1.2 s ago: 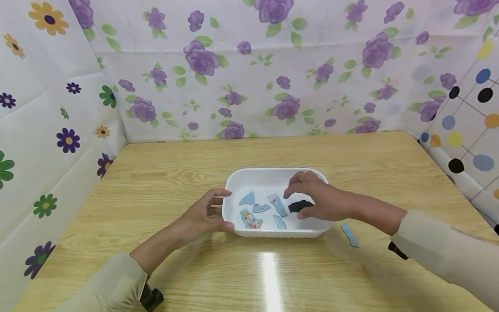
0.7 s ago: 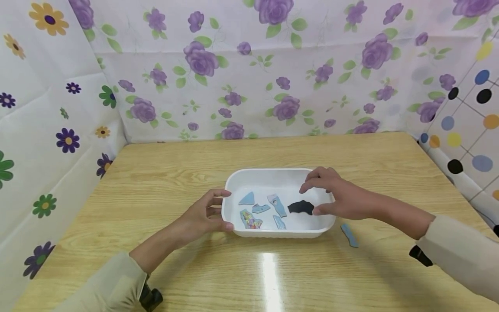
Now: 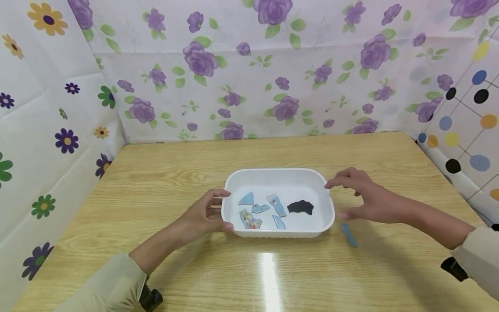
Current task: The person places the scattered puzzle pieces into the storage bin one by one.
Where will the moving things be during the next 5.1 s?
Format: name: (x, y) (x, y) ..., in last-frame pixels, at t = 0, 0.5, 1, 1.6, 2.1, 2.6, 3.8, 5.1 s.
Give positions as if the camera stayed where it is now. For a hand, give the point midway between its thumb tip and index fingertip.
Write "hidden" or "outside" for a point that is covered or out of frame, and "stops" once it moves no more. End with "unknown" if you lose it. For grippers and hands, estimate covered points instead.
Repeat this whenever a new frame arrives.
narrow blue puzzle piece with dark back: (349, 235) (349, 235) (349, 235) (349, 235) (347, 237) (349, 230) (320, 197) (302, 223)
right hand: (327, 202) (338, 207) (342, 227) (340, 234) (339, 234) (341, 229) (316, 199) (301, 205)

